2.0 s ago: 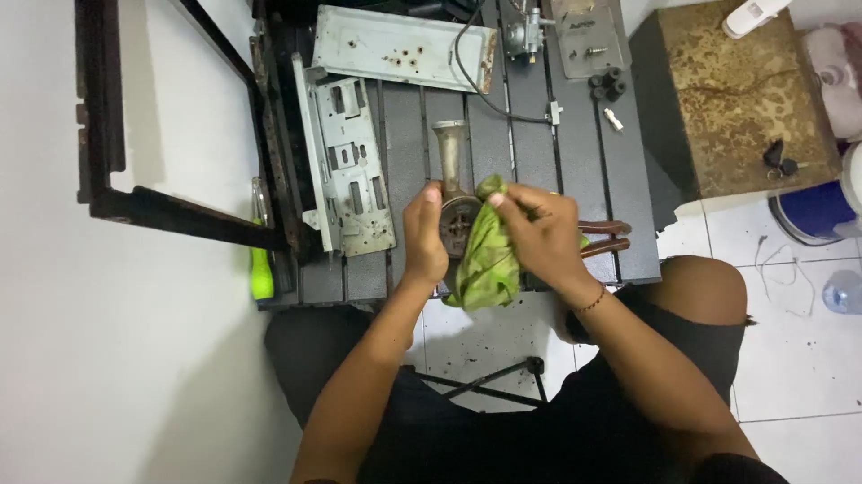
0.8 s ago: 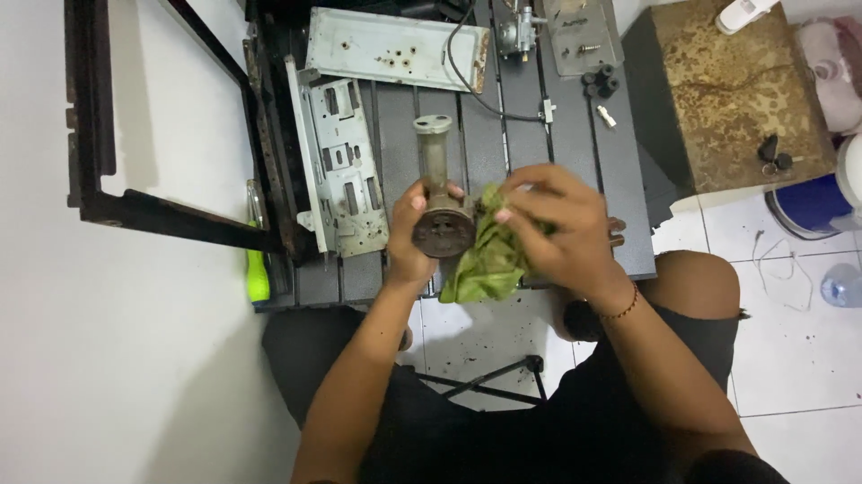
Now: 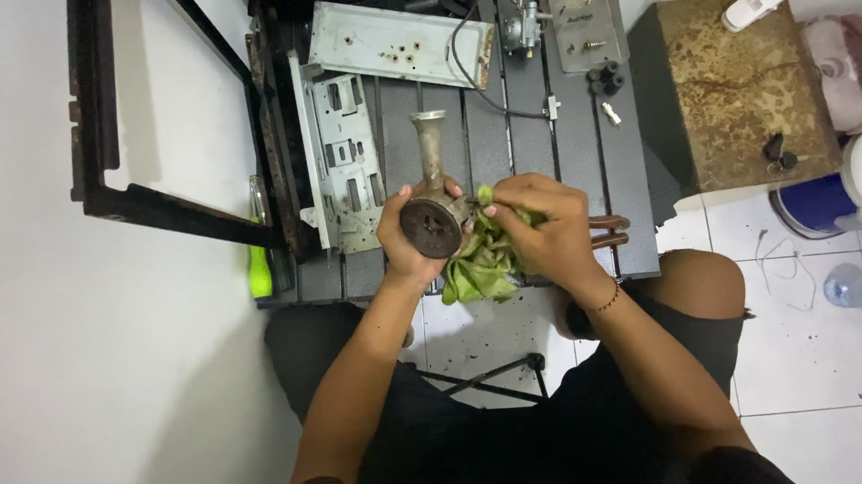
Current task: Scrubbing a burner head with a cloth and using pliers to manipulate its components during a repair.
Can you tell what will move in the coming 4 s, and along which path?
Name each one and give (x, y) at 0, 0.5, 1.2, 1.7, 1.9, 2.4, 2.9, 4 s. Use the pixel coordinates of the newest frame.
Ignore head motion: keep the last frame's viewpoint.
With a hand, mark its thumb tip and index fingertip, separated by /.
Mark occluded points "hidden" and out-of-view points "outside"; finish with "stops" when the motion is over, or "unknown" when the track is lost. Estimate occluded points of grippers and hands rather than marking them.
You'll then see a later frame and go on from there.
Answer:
left hand: (406, 189)/(455, 191) (414, 190)/(456, 192) (403, 184)/(448, 184) (412, 184)/(467, 191) (413, 184)/(466, 191) (415, 178)/(471, 192) (419, 176)/(470, 187) (415, 188)/(466, 191)
right hand: (486, 204)/(481, 195) (476, 216)/(482, 195) (526, 201)/(502, 177) (479, 211)/(478, 210) (480, 214)/(477, 212) (486, 219)/(478, 232) (488, 209)/(477, 216) (478, 213)/(483, 200)

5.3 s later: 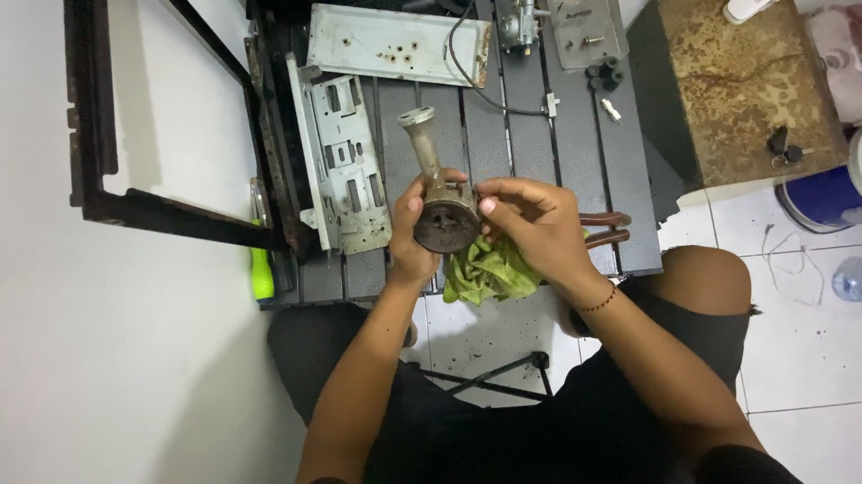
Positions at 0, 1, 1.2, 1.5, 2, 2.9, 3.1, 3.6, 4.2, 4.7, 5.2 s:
metal gas burner head with tube: (443, 207) (451, 218) (448, 216) (452, 204) (454, 211) (454, 179) (442, 173) (432, 181) (446, 186) (447, 188) (444, 194)
green cloth: (489, 270) (489, 270) (489, 270) (489, 270) (489, 270) (489, 270) (489, 270) (494, 236) (471, 246) (468, 250) (475, 254)
left hand: (418, 198)/(466, 176) (436, 218)/(473, 197) (428, 216)/(463, 193) (424, 203)/(465, 152) (427, 232)/(471, 171) (458, 203)/(460, 182) (438, 193)/(449, 182) (395, 169)/(448, 174) (434, 188)/(468, 178) (439, 196)/(457, 172) (410, 187)/(454, 176)
right hand: (484, 204)/(482, 186) (481, 208)/(488, 196) (484, 208)/(482, 191) (485, 212)/(484, 173) (483, 214)/(485, 177) (460, 227)/(478, 164) (481, 231)/(503, 188) (530, 215)/(548, 205) (460, 224)/(464, 207) (462, 238)/(453, 227) (485, 206)/(483, 198)

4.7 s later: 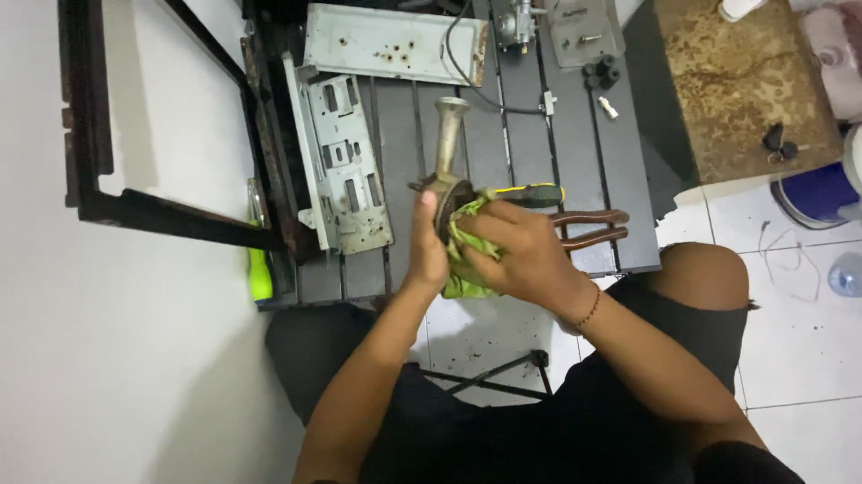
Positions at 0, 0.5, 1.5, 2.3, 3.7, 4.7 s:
green cloth: (470, 249) (479, 253) (478, 249) (476, 256) (481, 255) (491, 247)
left hand: (438, 196)/(456, 171) (409, 187)/(452, 175) (440, 198)/(454, 170) (452, 204)/(455, 170) (408, 194)/(450, 182) (442, 196)/(461, 171)
right hand: (461, 238)/(452, 227) (485, 205)/(482, 198) (475, 209)/(472, 206) (471, 214)/(474, 204) (459, 242)/(459, 241) (494, 196)/(499, 186)

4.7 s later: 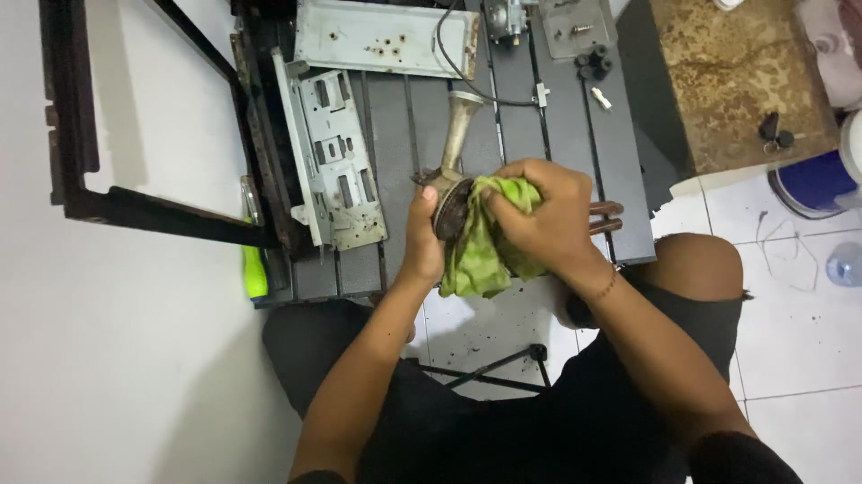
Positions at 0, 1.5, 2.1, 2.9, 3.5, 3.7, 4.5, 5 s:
metal gas burner head with tube: (450, 190) (461, 196) (468, 206) (465, 217) (457, 214) (452, 200) (476, 190) (467, 186)
green cloth: (485, 239) (507, 229) (506, 228) (493, 243) (497, 231) (493, 234) (485, 252) (479, 230)
left hand: (439, 190)/(458, 165) (487, 211)/(442, 158) (488, 212)/(454, 173) (477, 220)/(474, 175) (470, 229)/(451, 171) (462, 208)/(437, 163) (481, 209)/(464, 175) (459, 200)/(451, 166)
right hand: (490, 189)/(494, 179) (518, 186)/(517, 166) (521, 172)/(516, 147) (475, 195)/(482, 185) (521, 156)/(508, 156) (496, 193)/(502, 174) (477, 226)/(477, 222) (478, 231)/(468, 227)

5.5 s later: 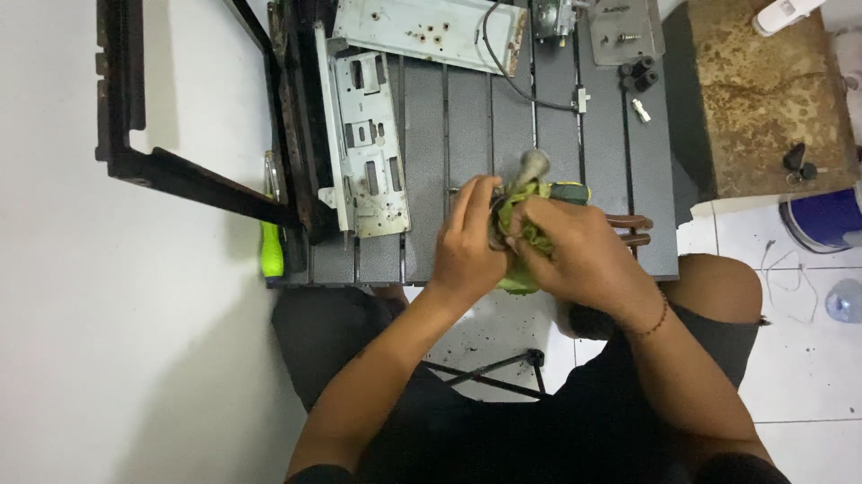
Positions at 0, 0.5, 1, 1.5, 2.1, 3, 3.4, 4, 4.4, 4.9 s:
metal gas burner head with tube: (502, 202) (499, 195) (500, 178) (506, 169) (509, 172) (491, 199) (491, 202) (503, 174) (499, 184) (493, 180)
green cloth: (521, 231) (519, 213) (516, 203) (508, 215) (508, 218) (553, 232) (556, 226) (507, 230) (499, 250) (503, 247)
left hand: (507, 216)/(499, 176) (516, 216)/(488, 178) (484, 201)/(485, 165) (493, 197)/(485, 167) (504, 201)/(486, 169) (499, 202)/(472, 159) (502, 208)/(477, 162) (489, 203)/(485, 167) (483, 217)/(484, 163) (473, 207)/(480, 157)
right hand: (518, 241)/(516, 231) (506, 245)/(501, 234) (503, 237)/(486, 194) (501, 246)/(487, 191) (502, 237)/(480, 188) (570, 203)/(566, 147) (563, 195)/(562, 140) (529, 248)/(479, 188) (529, 238)/(479, 186) (507, 231)/(491, 170)

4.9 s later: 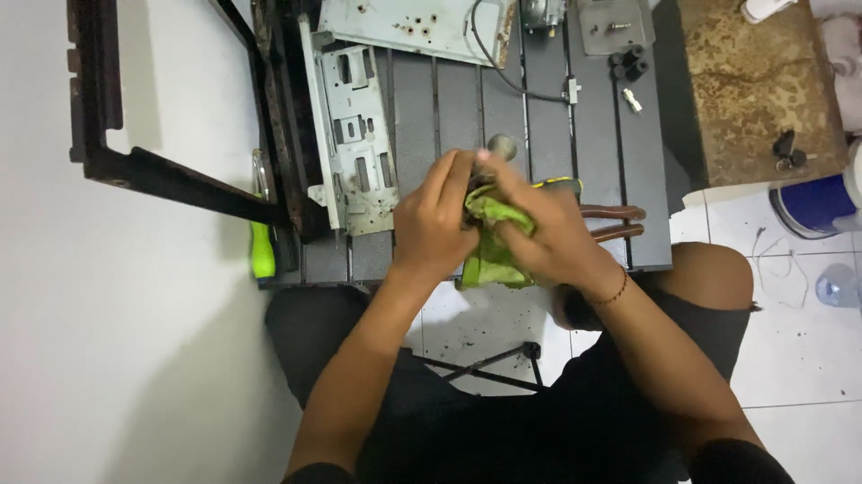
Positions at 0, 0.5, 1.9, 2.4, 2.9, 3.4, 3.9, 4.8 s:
metal gas burner head with tube: (485, 172) (482, 171) (490, 178) (488, 182) (477, 187) (503, 192) (495, 190) (500, 183)
green cloth: (496, 239) (495, 237) (494, 237) (499, 226) (496, 229) (513, 236) stops
left hand: (465, 200)/(471, 149) (471, 197)/(472, 151) (489, 196)/(476, 154) (482, 201)/(480, 155) (482, 196)/(473, 152) (478, 213)/(499, 162) (494, 199)/(489, 156) (488, 195)/(492, 157)
right hand: (500, 223)/(481, 161) (502, 219)/(488, 157) (521, 215)/(480, 181) (497, 227)/(480, 195) (501, 219)/(483, 200) (519, 233)/(509, 215) (534, 227)/(498, 201) (504, 213)/(513, 187)

